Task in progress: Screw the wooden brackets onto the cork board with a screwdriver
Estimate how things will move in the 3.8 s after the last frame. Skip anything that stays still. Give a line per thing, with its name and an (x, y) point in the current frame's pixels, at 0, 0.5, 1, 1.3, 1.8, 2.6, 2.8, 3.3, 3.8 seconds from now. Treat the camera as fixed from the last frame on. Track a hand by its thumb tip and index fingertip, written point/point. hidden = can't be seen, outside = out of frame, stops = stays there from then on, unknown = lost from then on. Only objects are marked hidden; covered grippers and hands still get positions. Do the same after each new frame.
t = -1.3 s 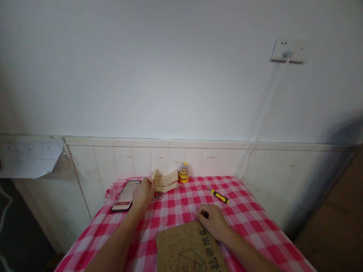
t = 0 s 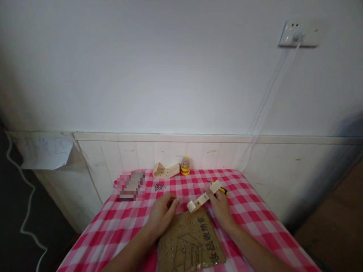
taped brown board with printed characters: (189, 241) (189, 241) (187, 243) (187, 240) (181, 194) (189, 201) (182, 193) (188, 197) (186, 198)
single wooden hook bracket: (204, 198) (204, 204) (203, 203) (204, 199) (211, 188) (189, 216) (177, 203) (177, 201) (174, 198)
left hand: (178, 198)/(178, 202) (179, 207)/(175, 217) (173, 238)/(168, 223) (173, 232)/(169, 223) (173, 211)/(176, 194) (191, 214)/(189, 199) (179, 194)/(179, 190) (184, 200)/(182, 195) (180, 196)/(181, 194)
right hand: (205, 185)/(208, 196) (204, 187)/(205, 199) (202, 189)/(204, 199) (205, 187)/(205, 198) (211, 186)/(214, 187) (188, 206)/(188, 209) (189, 215)/(184, 205) (180, 224)/(181, 216) (185, 222)/(182, 212)

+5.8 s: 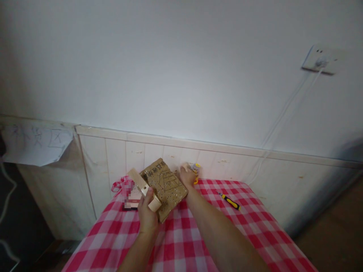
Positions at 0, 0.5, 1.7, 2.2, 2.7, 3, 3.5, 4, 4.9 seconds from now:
taped brown board with printed characters: (162, 188) (172, 192) (190, 223) (191, 225) (191, 220) stops
single wooden hook bracket: (145, 189) (156, 190) (181, 208) (178, 205) (183, 206) (184, 206) (180, 211) stops
bunch of three wooden hook brackets: (183, 168) (215, 168) (200, 214) (194, 211) (197, 209) (198, 206) (195, 208) stops
left hand: (152, 187)/(153, 183) (164, 189)/(163, 184) (193, 207)/(188, 199) (191, 203)/(186, 199) (194, 206)/(186, 195) (191, 203)/(186, 194) (196, 210)/(189, 201) (197, 214)/(188, 201) (195, 216)/(187, 202)
right hand: (178, 165)/(179, 164) (215, 152)/(219, 156) (192, 192)/(198, 189) (198, 204)/(199, 202) (193, 204)/(201, 198) (194, 195)/(202, 191) (197, 206)/(200, 200) (197, 203)/(202, 200) (202, 200)/(201, 193)

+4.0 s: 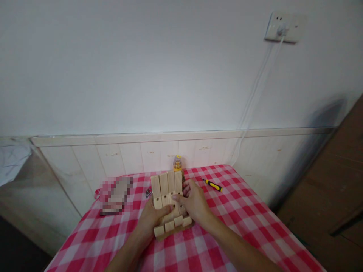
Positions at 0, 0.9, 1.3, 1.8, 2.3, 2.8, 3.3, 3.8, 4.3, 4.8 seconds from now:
taped brown board with printed characters: (172, 210) (172, 210) (172, 212) (174, 243) (173, 243) (175, 248) (171, 239) (187, 236) (175, 230) (174, 232)
single wooden hook bracket: (158, 204) (156, 205) (157, 204) (161, 209) (161, 209) (164, 209) (160, 204) (168, 223) (154, 219) (154, 220)
bunch of three wooden hook brackets: (172, 200) (172, 200) (173, 201) (177, 209) (176, 209) (178, 212) (177, 207) (157, 168) (151, 175) (152, 177)
left hand: (174, 204)/(168, 193) (173, 206)/(167, 194) (174, 206)/(169, 194) (178, 218)/(184, 205) (177, 219)/(182, 205) (177, 225)/(185, 208) (169, 199)/(182, 204) (173, 235)/(185, 227) (158, 229)/(176, 219) (157, 229)/(173, 221)
right hand: (176, 193)/(181, 189) (180, 189)/(180, 183) (177, 192)/(178, 178) (173, 194)/(174, 184) (171, 184)/(173, 187) (170, 194)/(172, 189) (178, 181)/(185, 186) (168, 150)/(168, 156) (158, 166)/(161, 166) (159, 168)/(161, 168)

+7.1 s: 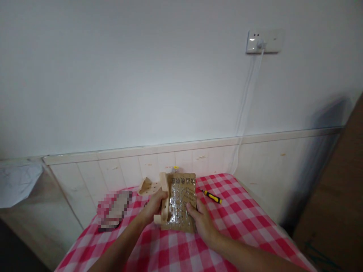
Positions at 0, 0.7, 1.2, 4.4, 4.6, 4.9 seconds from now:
taped brown board with printed characters: (179, 202) (177, 215) (180, 212) (175, 226) (175, 225) (178, 232)
single wooden hook bracket: (165, 199) (163, 222) (158, 218) hidden hidden (162, 219)
left hand: (172, 193)/(175, 193) (165, 212)/(170, 207) (165, 230)/(160, 218) unknown
right hand: (187, 202)/(185, 197) (187, 213)/(182, 203) (189, 210)/(185, 202) (187, 226)/(181, 209) (185, 225)/(179, 209) (187, 210)/(187, 195)

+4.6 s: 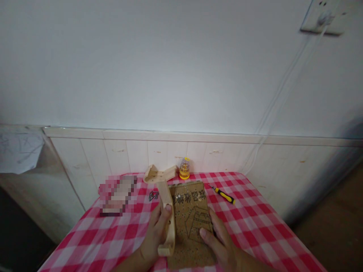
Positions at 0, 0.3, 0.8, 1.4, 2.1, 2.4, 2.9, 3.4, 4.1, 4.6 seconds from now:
taped brown board with printed characters: (189, 224) (192, 233) (200, 250) (200, 251) (197, 237) (195, 235) stops
single wooden hook bracket: hidden (174, 215) (183, 221) (185, 223) (211, 226) (198, 227) (207, 228) (209, 231) (218, 223) (206, 226)
right hand: (203, 227)/(193, 206) (205, 209)/(202, 192) (195, 211)/(194, 190) (188, 210)/(187, 206) (210, 207)/(209, 209) (199, 210)/(198, 211) (212, 210)/(208, 207) (213, 212)/(211, 212) (223, 205)/(222, 206) (209, 207)/(207, 206)

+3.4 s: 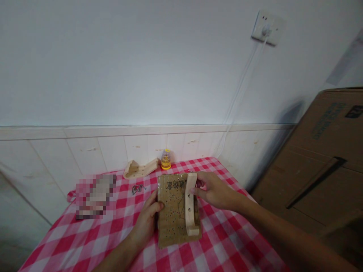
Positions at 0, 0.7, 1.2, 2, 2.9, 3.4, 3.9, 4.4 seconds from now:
single wooden hook bracket: (189, 203) (196, 196) (187, 201) (165, 195) (165, 194) (164, 192) (164, 197) (162, 195)
left hand: (164, 205)/(169, 188) (164, 207)/(169, 187) (165, 205)/(170, 186) (168, 199)/(170, 185) (169, 200)/(171, 188) (168, 200)/(169, 189) (168, 206)/(171, 189) (167, 196)/(169, 188)
right hand: (192, 188)/(190, 189) (199, 182)/(199, 183) (188, 186)/(187, 186) (165, 183)/(165, 181) (167, 180)/(165, 179) (172, 178)/(171, 174) (167, 180)/(167, 183) (165, 177)/(164, 180)

